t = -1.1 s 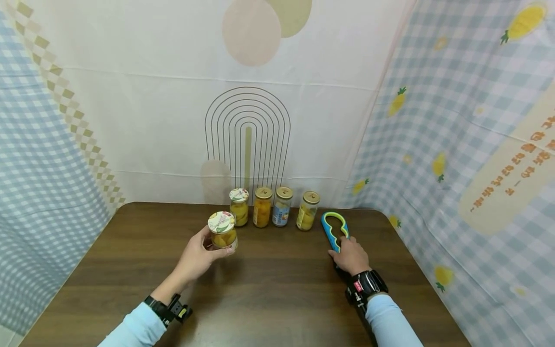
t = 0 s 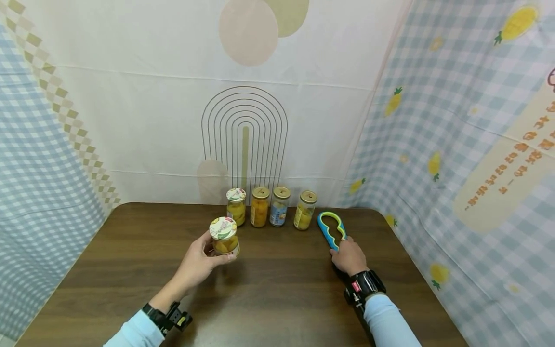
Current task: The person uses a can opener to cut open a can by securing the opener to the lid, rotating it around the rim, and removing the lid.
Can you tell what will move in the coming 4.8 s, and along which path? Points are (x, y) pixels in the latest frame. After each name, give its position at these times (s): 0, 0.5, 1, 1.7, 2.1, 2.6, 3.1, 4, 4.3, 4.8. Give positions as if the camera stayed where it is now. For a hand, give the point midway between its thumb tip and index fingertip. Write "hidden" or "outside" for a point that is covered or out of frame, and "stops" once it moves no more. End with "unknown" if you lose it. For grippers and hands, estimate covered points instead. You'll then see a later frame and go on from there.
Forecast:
glass jar of yellow fruit: (225, 244) (227, 244) (229, 244) (241, 246) (248, 248) (253, 246) (260, 254) (260, 256) stops
white patterned jar lid: (223, 227) (224, 228) (226, 227) (240, 229) (247, 233) (254, 232) (264, 235) (263, 238) (265, 240) (266, 242)
blue and green jar opener: (334, 234) (335, 235) (339, 236) (309, 230) (289, 224) (268, 218) (260, 232) (260, 238) stops
left hand: (233, 240) (234, 240) (236, 240) (247, 244) (254, 247) (260, 245) (267, 250) (265, 254) stops
right hand: (337, 252) (340, 250) (347, 257) (326, 260) (308, 254) (291, 250) (285, 259) (287, 264) (289, 267) (292, 269)

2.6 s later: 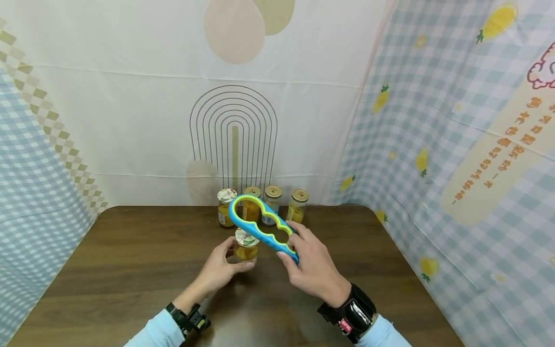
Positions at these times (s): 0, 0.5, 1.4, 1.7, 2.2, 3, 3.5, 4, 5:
glass jar of yellow fruit: (246, 252) (255, 259) (254, 262) (254, 263) (255, 265) (255, 267) (255, 269) (256, 272) (246, 266)
white patterned jar lid: (247, 237) (257, 239) (257, 243) (259, 245) (260, 247) (262, 251) (262, 252) (262, 254) (271, 243)
blue and green jar opener: (262, 224) (253, 238) (254, 243) (255, 245) (257, 246) (257, 248) (257, 250) (256, 252) (266, 241)
left hand: (253, 250) (261, 255) (260, 259) (261, 261) (262, 261) (262, 263) (263, 266) (262, 268) (254, 268)
right hand: (286, 254) (281, 264) (283, 269) (286, 272) (288, 274) (283, 270) (285, 270) (286, 272) (294, 265)

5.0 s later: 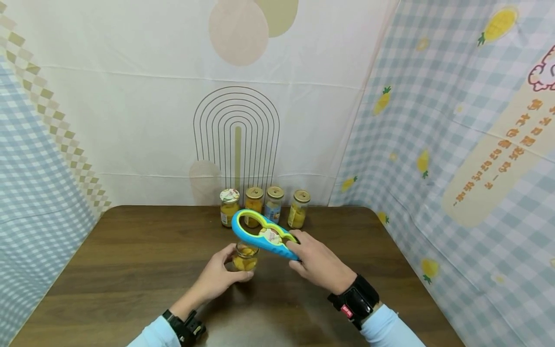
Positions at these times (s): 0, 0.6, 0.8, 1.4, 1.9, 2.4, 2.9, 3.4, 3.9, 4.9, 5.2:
glass jar of yellow fruit: (245, 257) (227, 248) (222, 245) (209, 237) (206, 235) (203, 223) (200, 210) stops
white patterned jar lid: (271, 236) (283, 236) (283, 236) (281, 238) (280, 238) (280, 240) (279, 240) (277, 241) (278, 242) (278, 239) (276, 237)
blue and green jar opener: (265, 234) (278, 233) (278, 233) (278, 235) (277, 236) (275, 238) (274, 237) (273, 239) (273, 240) (273, 237) (272, 235)
left hand: (253, 260) (236, 249) (231, 247) (216, 241) (214, 238) (209, 227) (206, 215) (206, 213) (206, 213) (218, 238) (235, 254)

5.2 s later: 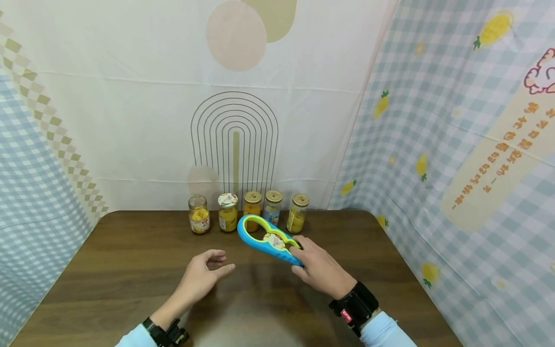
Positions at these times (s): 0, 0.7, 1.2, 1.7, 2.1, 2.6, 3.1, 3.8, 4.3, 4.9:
white patterned jar lid: (274, 241) (268, 245) (265, 249) (261, 250) (259, 248) (256, 254) (240, 264) (221, 268) (204, 273) (201, 272)
blue and green jar opener: (270, 239) (264, 242) (259, 246) (256, 247) (254, 245) (258, 242) (280, 236) (283, 236) (282, 235) (280, 239)
left hand: (233, 258) (253, 249) (263, 239) (260, 238) (258, 237) (259, 243) (247, 261) (231, 264) (212, 273) (209, 273)
right hand: (294, 263) (290, 266) (284, 269) (281, 268) (279, 266) (287, 264) (303, 259) stops

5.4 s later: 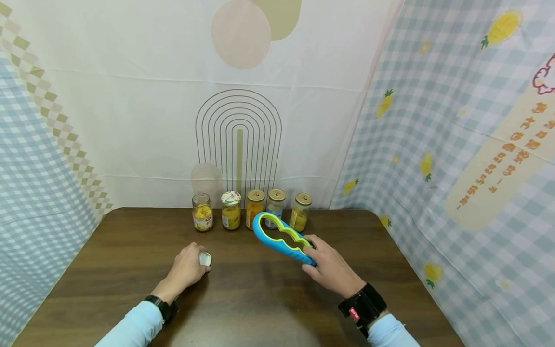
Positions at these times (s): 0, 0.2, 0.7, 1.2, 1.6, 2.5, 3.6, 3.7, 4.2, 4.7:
white patterned jar lid: (205, 258) (203, 254) (198, 242) (199, 241) (198, 242) (194, 244) stops
left hand: (211, 259) (208, 254) (203, 243) (203, 242) (204, 242) (218, 259) (226, 241) (226, 236) (230, 221) (233, 212)

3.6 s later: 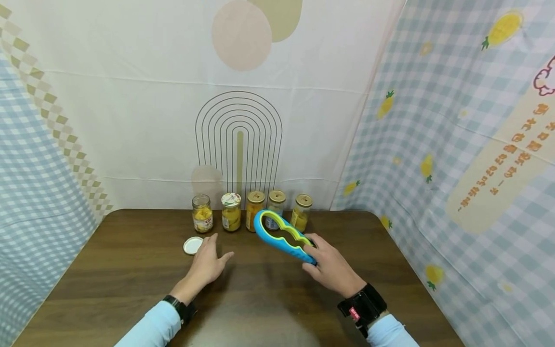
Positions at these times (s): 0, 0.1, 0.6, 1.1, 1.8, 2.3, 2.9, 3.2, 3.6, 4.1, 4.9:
blue and green jar opener: (284, 235) (284, 235) (284, 236) (282, 236) (282, 236) (284, 235) (282, 234) (282, 233) (283, 234) (277, 236) (262, 245)
yellow fruit jar with white patterned lid: (231, 213) (231, 213) (231, 213) (231, 210) (231, 209) (231, 215) (237, 242) (246, 254) (251, 260) (253, 259) (262, 263)
left hand: (226, 242) (226, 237) (230, 223) (233, 213) (235, 213) (237, 219) (245, 246) (253, 257) (257, 262) (261, 262) (269, 263)
right hand: (307, 260) (307, 260) (306, 261) (305, 260) (305, 261) (306, 260) (305, 259) (306, 260) (307, 261) (303, 262) (293, 265)

